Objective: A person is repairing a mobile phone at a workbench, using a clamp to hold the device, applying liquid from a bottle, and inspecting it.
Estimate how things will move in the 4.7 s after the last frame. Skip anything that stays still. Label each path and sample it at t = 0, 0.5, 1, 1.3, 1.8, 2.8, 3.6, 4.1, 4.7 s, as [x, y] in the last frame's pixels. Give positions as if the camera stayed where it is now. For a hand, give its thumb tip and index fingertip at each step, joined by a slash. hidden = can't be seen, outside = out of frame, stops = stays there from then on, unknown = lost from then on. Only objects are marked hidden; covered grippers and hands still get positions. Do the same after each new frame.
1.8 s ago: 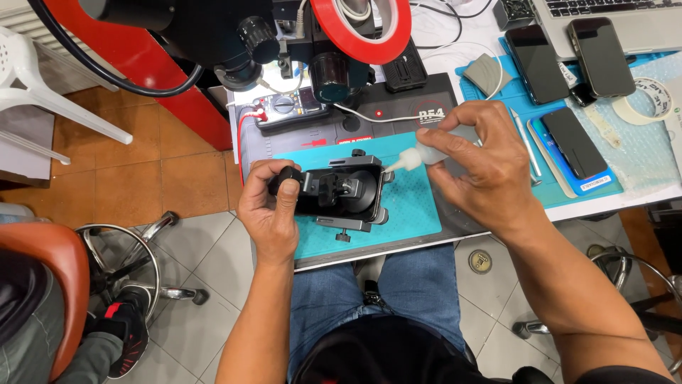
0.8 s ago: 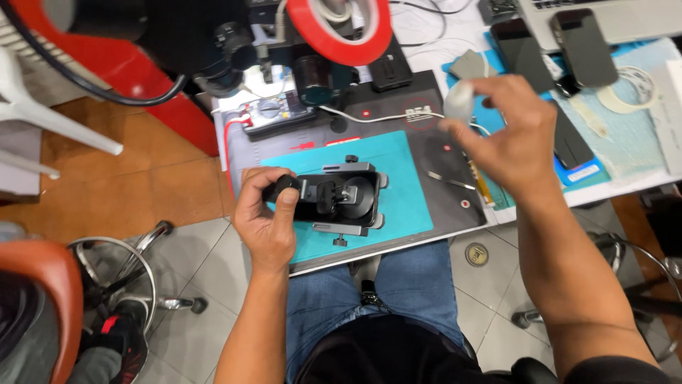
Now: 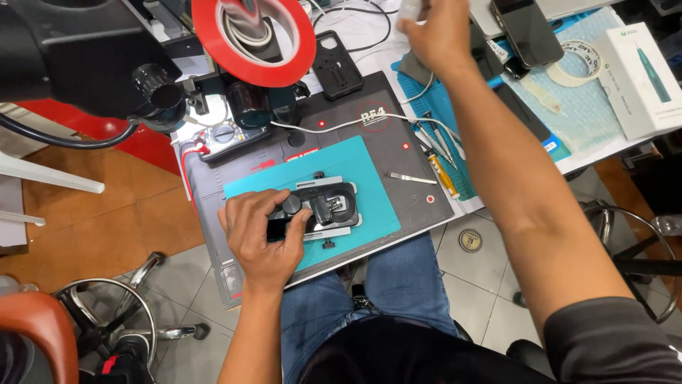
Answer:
black phone screen panel: [524, 115] [524, 115] [524, 115] [524, 115] [515, 115] [563, 112] stops
blue '13 In Cell' screen package: [533, 130] [533, 130] [533, 130] [533, 130] [533, 130] [509, 123] [519, 106] [504, 116] [510, 115]
left hand: [310, 208]/[288, 197] [312, 205]/[285, 206] [313, 205]/[285, 205] [312, 204]/[283, 205] [312, 206]/[286, 202] [310, 208]/[285, 205] [305, 207]/[287, 203] [289, 203]/[272, 202] [308, 206]/[285, 202]
right hand: [401, 21]/[414, 10] [395, 16]/[414, 3] [397, 28]/outside [459, 22]/[474, 11] [508, 144]/[529, 112] [494, 159]/[519, 132] [536, 144]/[539, 122] [510, 151]/[524, 127] [504, 148]/[522, 133]

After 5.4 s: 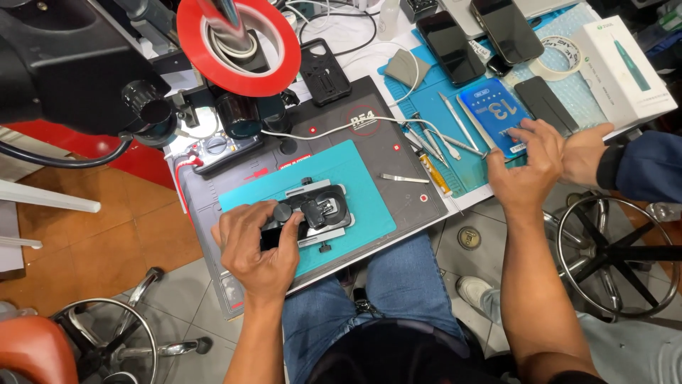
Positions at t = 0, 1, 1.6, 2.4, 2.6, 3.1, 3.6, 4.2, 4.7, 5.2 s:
right hand: [498, 147]/[509, 132] [326, 236]/[336, 188] [327, 236]/[332, 193] [347, 224]/[335, 188] [348, 220]/[336, 190] [343, 220]/[336, 192] [343, 220]/[335, 187] [349, 211]/[338, 181] [355, 209]/[355, 206] [355, 208]/[352, 210]

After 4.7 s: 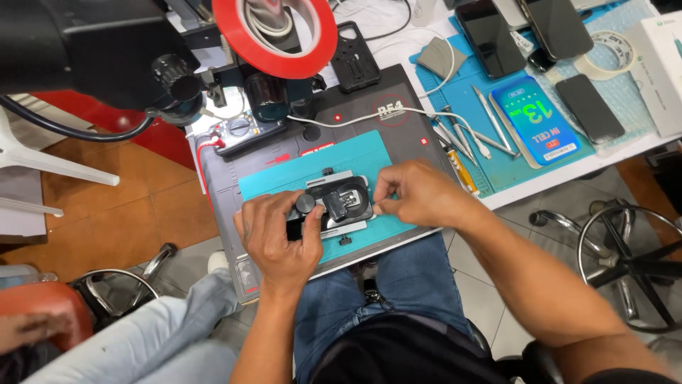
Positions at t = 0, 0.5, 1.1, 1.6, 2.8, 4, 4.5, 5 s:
right hand: [380, 206]/[380, 203] [380, 205]/[376, 206] [381, 212]/[382, 214] [379, 222]/[378, 216] [373, 221]/[364, 182] [373, 227]/[360, 178] stops

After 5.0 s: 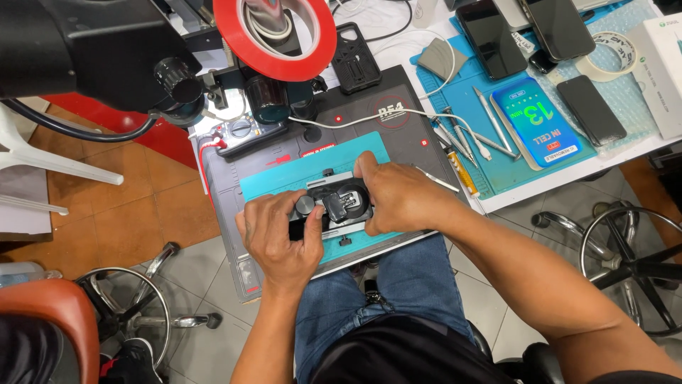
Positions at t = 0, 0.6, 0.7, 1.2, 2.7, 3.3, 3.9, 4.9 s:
phone clamp with suction cup: [329, 208] [329, 208] [329, 208] [328, 206] [326, 210] [315, 214] stops
left hand: [323, 204]/[305, 195] [321, 204]/[303, 199] [320, 205]/[303, 198] [318, 204]/[301, 194] [320, 203]/[297, 201] [259, 251]/[240, 238] [265, 261]/[252, 259] [270, 246]/[237, 239]
right hand: [373, 228]/[364, 183] [374, 226]/[366, 184] [374, 226]/[365, 183] [375, 222]/[361, 178] [374, 222]/[358, 180] [375, 222]/[358, 178] [377, 210]/[362, 162] [281, 184]/[284, 131]

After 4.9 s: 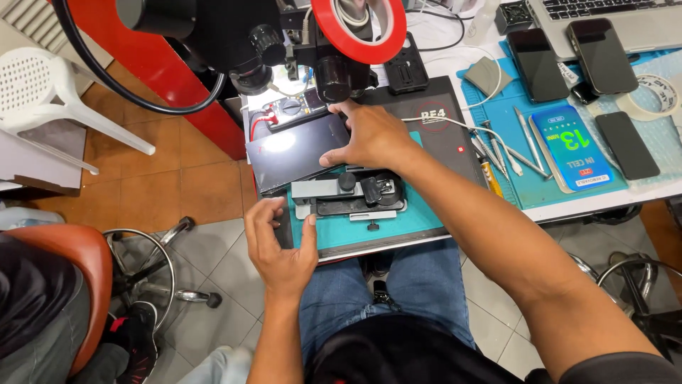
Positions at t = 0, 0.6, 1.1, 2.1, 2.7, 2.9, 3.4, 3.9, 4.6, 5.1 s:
phone clamp with suction cup: [352, 192] [352, 192] [354, 188] [353, 189] [355, 189] [356, 189] [353, 189] [354, 188] [355, 187] [369, 177]
black phone under repair: [358, 197] [358, 197] [360, 193] [360, 194] [362, 193] [362, 193] [360, 193] [363, 192] [363, 192] [380, 179]
flat glossy black box: [298, 151] [313, 141] [499, 133] [513, 136] stops
left hand: [308, 213]/[282, 199] [294, 193]/[262, 175] [341, 195]/[313, 159] [356, 196]/[348, 173] [356, 194]/[347, 177] [357, 195]/[347, 177] [356, 193]/[345, 177] [357, 191]/[346, 175] [357, 192]/[344, 176] [369, 181]/[354, 164]
right hand: [326, 160]/[335, 114] [352, 136]/[359, 106] [546, 144]/[560, 126] [365, 197]/[362, 171] [385, 206]/[394, 153] [386, 203]/[390, 158] [382, 201]/[392, 159] [392, 232]/[393, 225] [375, 224]/[378, 215] [387, 213]/[401, 225]

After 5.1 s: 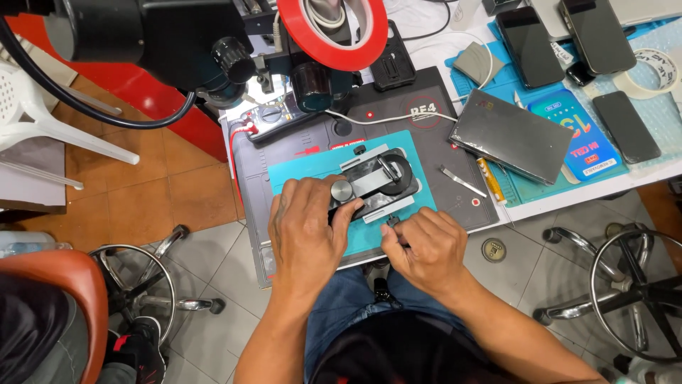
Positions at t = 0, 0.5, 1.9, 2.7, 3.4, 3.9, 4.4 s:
right hand: [381, 227]/[397, 237] [395, 217]/[406, 237] [392, 217]/[402, 225] [386, 220]/[399, 217] [399, 215]/[415, 238] [412, 192]/[416, 165] [414, 195]/[419, 162]

